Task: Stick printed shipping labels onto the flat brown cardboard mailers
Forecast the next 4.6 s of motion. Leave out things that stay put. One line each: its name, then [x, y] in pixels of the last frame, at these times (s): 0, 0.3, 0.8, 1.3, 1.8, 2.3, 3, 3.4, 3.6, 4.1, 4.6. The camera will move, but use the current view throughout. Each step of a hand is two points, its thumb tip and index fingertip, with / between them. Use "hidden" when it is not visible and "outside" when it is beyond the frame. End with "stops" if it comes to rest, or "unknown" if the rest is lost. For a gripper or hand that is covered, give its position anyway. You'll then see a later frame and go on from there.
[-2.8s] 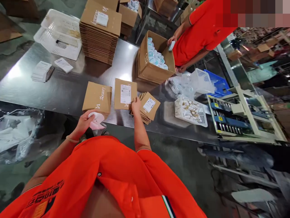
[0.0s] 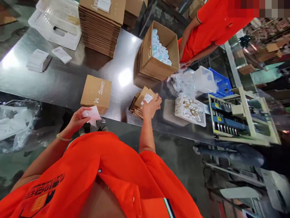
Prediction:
strip of shipping labels: [92, 114] [79, 114] [84, 117] [91, 115] [93, 111] [92, 113] [89, 115] [93, 115] [95, 116] [83, 113] [84, 119]
flat brown cardboard mailer: [97, 92] [97, 92] [97, 92] [97, 92] [97, 92] [97, 92] [97, 92] [105, 94] [129, 92] [150, 103] [150, 103]
left hand: [93, 118]/[90, 111] [69, 106]/[64, 105] [88, 119]/[85, 114] [94, 116]/[91, 111] [97, 120]/[95, 117] unknown
right hand: [139, 97]/[140, 98] [85, 120]/[88, 117] [84, 118]/[85, 114] [90, 113]/[91, 110] [100, 99]/[99, 101] [100, 84]/[104, 77] [86, 90]/[93, 82] [115, 93]/[116, 92] [136, 94]/[134, 95] [88, 122]/[92, 121] [82, 116]/[82, 113]

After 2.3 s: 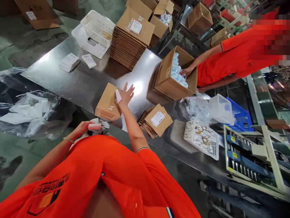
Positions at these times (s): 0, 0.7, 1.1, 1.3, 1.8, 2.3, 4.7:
strip of shipping labels: [102, 118] [100, 119] [103, 120] [106, 122] [95, 117] [95, 123] [91, 119]
flat brown cardboard mailer: [110, 101] [110, 101] [119, 103] [142, 106] [162, 122] [162, 122] hidden
right hand: [116, 93]/[121, 87] [103, 96]/[110, 89] [127, 104]/[128, 103] [148, 110]/[145, 110] [97, 126]/[101, 126] [94, 120]/[94, 116] [95, 118]/[96, 115]

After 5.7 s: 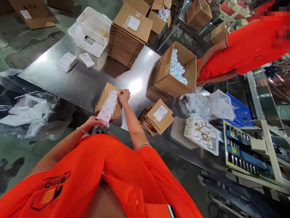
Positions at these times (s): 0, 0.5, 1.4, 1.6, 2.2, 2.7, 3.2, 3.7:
strip of shipping labels: [105, 115] [99, 117] [90, 117] [93, 120] [103, 117] [99, 123] [102, 121] [105, 119]
flat brown cardboard mailer: [110, 100] [111, 100] [160, 113] [160, 113] [160, 113] [160, 113] [160, 113] hidden
flat brown cardboard mailer: hidden hidden [110, 100] [110, 100] [110, 100] [110, 100] [116, 100] [166, 115]
left hand: [105, 123]/[103, 122] [100, 112]/[100, 105] [87, 108]/[84, 103] [89, 113]/[89, 110] [105, 124]/[104, 120] [98, 121]/[97, 123] unknown
right hand: [119, 93]/[120, 91] [116, 96]/[122, 93] [95, 122]/[98, 121] [93, 118]/[94, 115] [110, 109]/[108, 110] [114, 95]/[119, 87] [124, 102]/[126, 101] [144, 113]/[150, 109]

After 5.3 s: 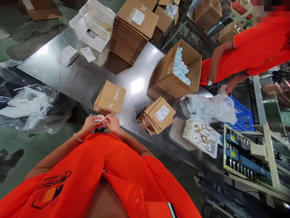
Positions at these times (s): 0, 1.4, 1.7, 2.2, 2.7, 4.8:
strip of shipping labels: [100, 121] [103, 115] [100, 113] [93, 118] [98, 115] [113, 125]
flat brown cardboard mailer: [111, 97] [169, 106] [167, 113] [167, 113] [167, 113] hidden
flat brown cardboard mailer: hidden [111, 97] [111, 97] [111, 97] [111, 97] [167, 111]
left hand: [105, 124]/[102, 121] [106, 117]/[104, 113] [99, 112]/[97, 105] [95, 119]/[92, 114] [101, 117]/[97, 111] [118, 120]/[118, 119]
right hand: [103, 121]/[104, 122] [169, 115]/[168, 113] [104, 119]/[108, 118] [91, 113]/[92, 113] [97, 116]/[99, 112] [177, 122]/[178, 123]

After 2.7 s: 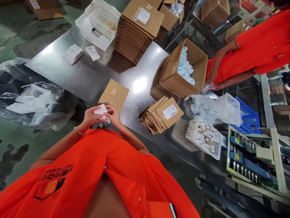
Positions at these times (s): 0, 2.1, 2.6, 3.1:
strip of shipping labels: [101, 113] [116, 123] [139, 125] [132, 119]
flat brown cardboard mailer: [114, 96] [171, 111] [167, 112] [151, 99]
stack of labeled cardboard mailers: [161, 116] [161, 116] [162, 114] [157, 109]
left hand: [104, 115]/[101, 110] [121, 118]/[121, 118] [159, 114]/[158, 110] [145, 106]/[143, 99]
right hand: [101, 114]/[102, 110] [180, 122]/[181, 123] [172, 121]/[164, 123] [163, 112]/[163, 113]

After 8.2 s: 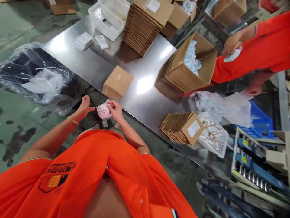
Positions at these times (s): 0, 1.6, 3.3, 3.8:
strip of shipping labels: [104, 111] [106, 99] [108, 97] [114, 92]
left hand: [92, 94]/[92, 96] [106, 97]/[101, 100] unknown
right hand: [105, 106]/[106, 104] [124, 78]/[129, 72] [109, 95]/[109, 96] [127, 78]/[126, 78]

